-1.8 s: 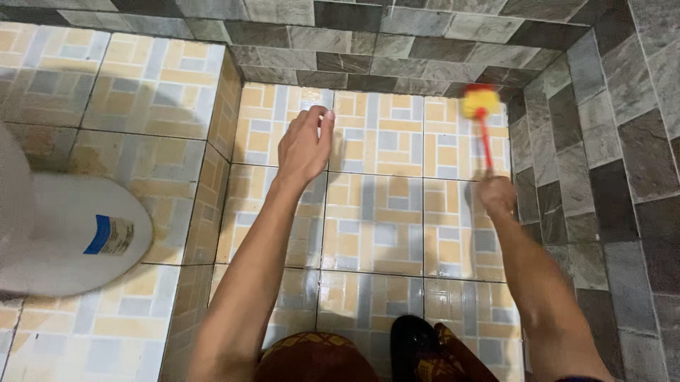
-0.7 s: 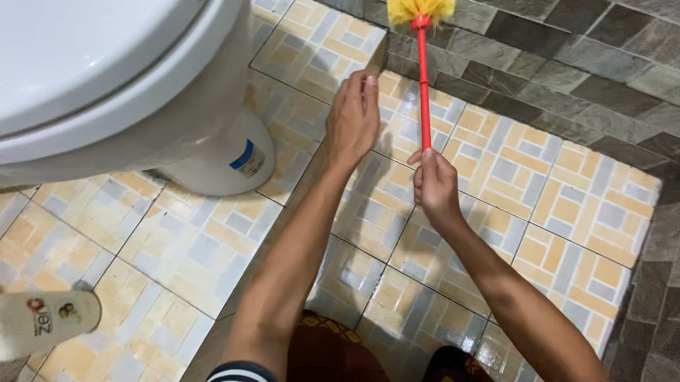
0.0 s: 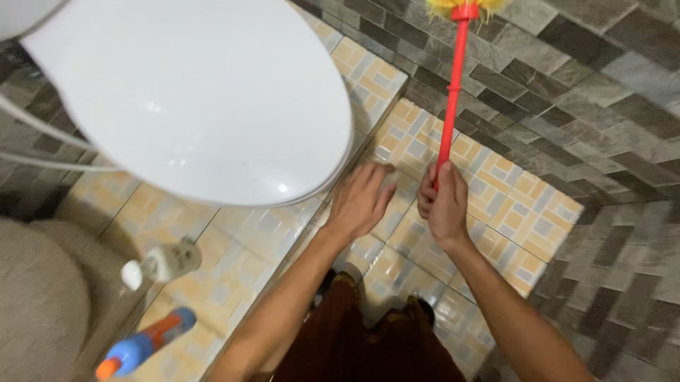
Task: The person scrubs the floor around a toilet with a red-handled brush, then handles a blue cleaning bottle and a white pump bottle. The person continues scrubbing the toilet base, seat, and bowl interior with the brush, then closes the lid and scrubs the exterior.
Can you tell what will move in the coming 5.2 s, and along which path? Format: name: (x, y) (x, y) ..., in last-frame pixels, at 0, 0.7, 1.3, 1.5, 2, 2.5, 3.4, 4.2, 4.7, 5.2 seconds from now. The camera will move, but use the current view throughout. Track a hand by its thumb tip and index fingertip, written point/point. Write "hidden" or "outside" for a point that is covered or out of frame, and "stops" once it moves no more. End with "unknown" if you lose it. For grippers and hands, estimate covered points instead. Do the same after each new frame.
red-handled toilet brush with yellow and red bristles: (455, 85) (316, 200) (287, 223) (297, 222) (308, 206) (244, 144) (306, 142) (345, 160) (277, 149) (249, 173)
left hand: (392, 187)/(392, 172) (118, 361)/(124, 325) (158, 323)/(163, 303) (180, 302)/(182, 283) (203, 293)/(209, 275) (199, 297)/(203, 280) (224, 302)/(230, 286) (228, 300)/(237, 284) (225, 306)/(231, 290) (220, 337)/(221, 330)
right hand: (451, 161)/(434, 180) (366, 317)/(375, 338) (283, 292)/(289, 310) (286, 286)/(293, 307) (292, 271)/(291, 288) (214, 214)/(222, 232) (301, 195)/(311, 212) (339, 206)/(354, 222) (266, 194)/(278, 208) (243, 230)/(255, 236)

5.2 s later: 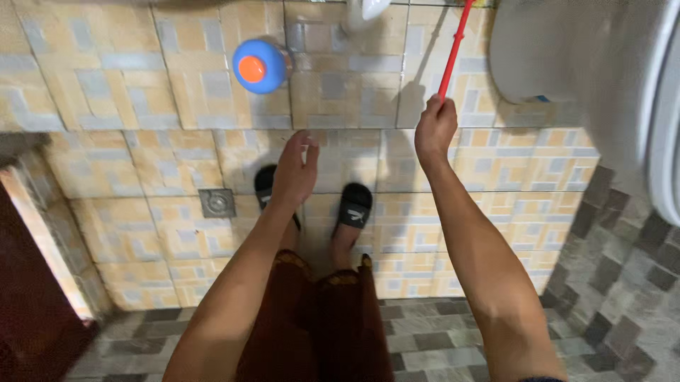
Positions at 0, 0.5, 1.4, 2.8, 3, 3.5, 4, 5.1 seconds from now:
red-handled toilet brush with yellow and red bristles: (460, 32) (405, 11) (423, 44) stops
blue cleaner bottle with orange label: (262, 66) (262, 66) (309, 97) (509, 302) (489, 300) (535, 286) (517, 273) (472, 264)
orange bottle cap: (251, 69) (251, 69) (293, 83) (567, 282) (574, 278) (506, 212) (443, 183) (423, 193)
left hand: (315, 147)/(306, 134) (274, 82)/(214, 39) (320, 110)/(296, 61) (552, 271)/(560, 257) (549, 269)/(556, 250) (498, 205)/(497, 189) (441, 180)/(441, 161) (423, 189)/(422, 174)
right hand: (437, 95)/(429, 109) (367, 68)/(401, 58) (293, 122)/(330, 85) (459, 275)/(503, 272) (463, 283)/(498, 278) (531, 262)/(526, 255) (517, 241)/(509, 236) (483, 236)/(465, 232)

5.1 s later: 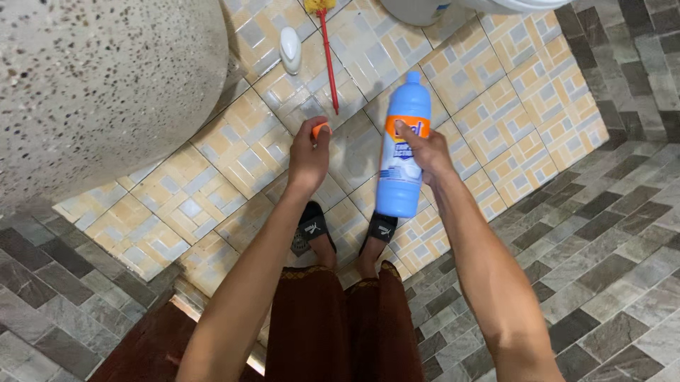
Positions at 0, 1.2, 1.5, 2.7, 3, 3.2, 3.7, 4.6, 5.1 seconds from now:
blue cleaner bottle with orange label: (404, 147) (381, 157) (380, 145) (372, 128) (388, 146) (379, 151) (393, 171) (427, 169) (450, 160)
orange bottle cap: (320, 132) (322, 138) (321, 148) (313, 152) (315, 155) (317, 157) (324, 161) hidden hidden
left hand: (326, 129)/(325, 122) (320, 133)/(325, 128) (314, 135)/(321, 140) (307, 143)/(316, 148) (307, 144)/(317, 149) (309, 145)/(318, 149) (317, 149)/(326, 155) (434, 157)/(414, 169) (440, 139)/(436, 159)
right hand: (398, 124)/(398, 132) (371, 136)/(373, 142) (371, 123)/(373, 129) (364, 110)/(368, 114) (379, 127)/(385, 131) (370, 133)/(376, 137) (383, 150)/(387, 156) (439, 145)/(421, 153) (452, 132)/(444, 144)

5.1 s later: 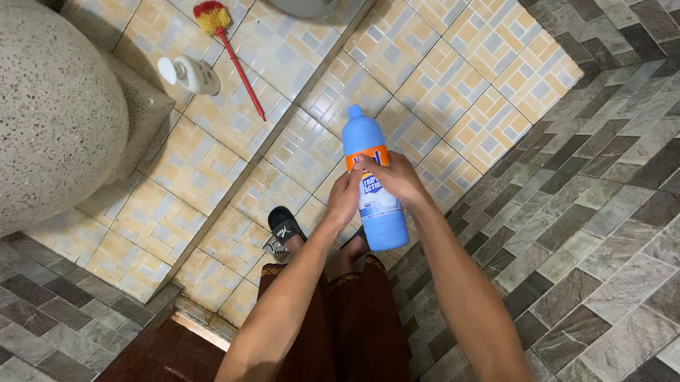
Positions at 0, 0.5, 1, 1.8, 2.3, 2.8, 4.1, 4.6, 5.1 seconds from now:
blue cleaner bottle with orange label: (373, 180) (387, 160) (413, 109) (483, 33) outside outside outside outside outside
orange bottle cap: hidden hidden hidden hidden hidden outside outside outside (429, 9)
left hand: (357, 164)/(368, 176) (364, 143)/(381, 153) (400, 90)/(400, 104) (471, 18)/(460, 38) outside outside outside outside outside/(428, 2)
right hand: (359, 159)/(363, 167) (373, 136)/(381, 145) (410, 82)/(410, 92) (479, 7)/(472, 20) outside outside outside outside outside

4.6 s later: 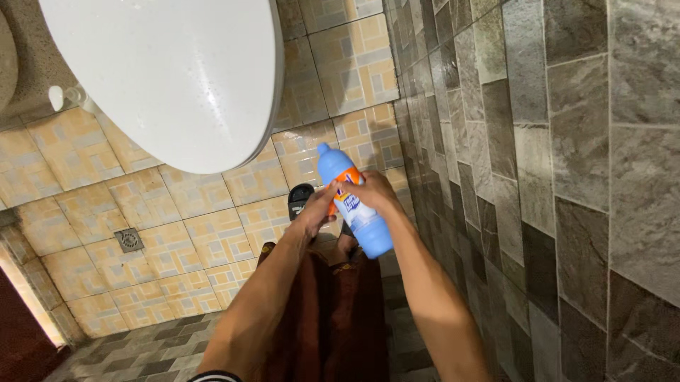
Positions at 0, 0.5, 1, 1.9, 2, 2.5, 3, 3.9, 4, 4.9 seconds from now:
blue cleaner bottle with orange label: (354, 202) (327, 212) (305, 213) (299, 243) (301, 244) (287, 255) (269, 228) (220, 242) (219, 250) (75, 364)
orange bottle cap: (331, 210) (305, 217) (279, 220) (274, 238) (277, 238) (263, 242) hidden hidden hidden (11, 324)
left hand: (335, 185)/(343, 194) (310, 187)/(317, 204) (294, 189)/(299, 203) (292, 216)/(294, 230) (297, 217)/(296, 231) (294, 225)/(281, 233) (284, 203)/(268, 212) (241, 215)/(236, 220) (237, 221)/(239, 226) (75, 298)/(90, 276)
right hand: (339, 187)/(351, 189) (313, 191)/(329, 195) (297, 191)/(302, 199) (293, 223)/(309, 227) (299, 223)/(306, 223) (294, 235)/(292, 236) (285, 212)/(278, 213) (232, 226)/(230, 230) (223, 235)/(228, 232) (71, 352)/(110, 315)

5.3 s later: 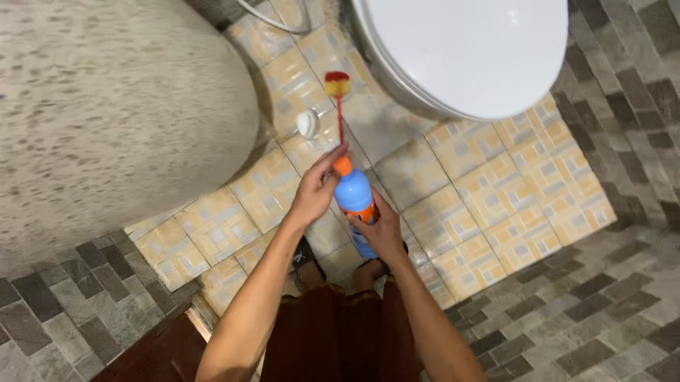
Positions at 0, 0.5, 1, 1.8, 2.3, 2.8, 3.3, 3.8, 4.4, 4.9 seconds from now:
red-handled toilet brush with yellow and red bristles: (340, 115) (340, 115) (340, 115) (340, 115) (340, 115) (351, 128) (372, 93) (408, 66) outside (413, 57)
blue cleaner bottle with orange label: (359, 210) (314, 216) (298, 214) (319, 183) (304, 167) (293, 170) (293, 162) stops
orange bottle cap: (342, 166) (280, 179) (275, 189) (308, 174) (299, 165) (284, 173) stops
left hand: (338, 174)/(347, 146) (299, 184)/(292, 154) (274, 179)/(270, 159) (289, 179)/(282, 164) (316, 185)/(290, 161) (309, 180)/(281, 170) (360, 189)/(354, 181) (385, 116)/(378, 102) (385, 91)/(381, 76) (378, 93)/(378, 79)
right hand: (346, 214)/(364, 182) (303, 226)/(315, 194) (285, 225)/(300, 193) (314, 198)/(326, 170) (303, 182)/(306, 157) (348, 169)/(360, 161) (378, 137)/(382, 138) (411, 113)/(410, 113) (402, 36)/(407, 40) (421, 102)/(416, 113)

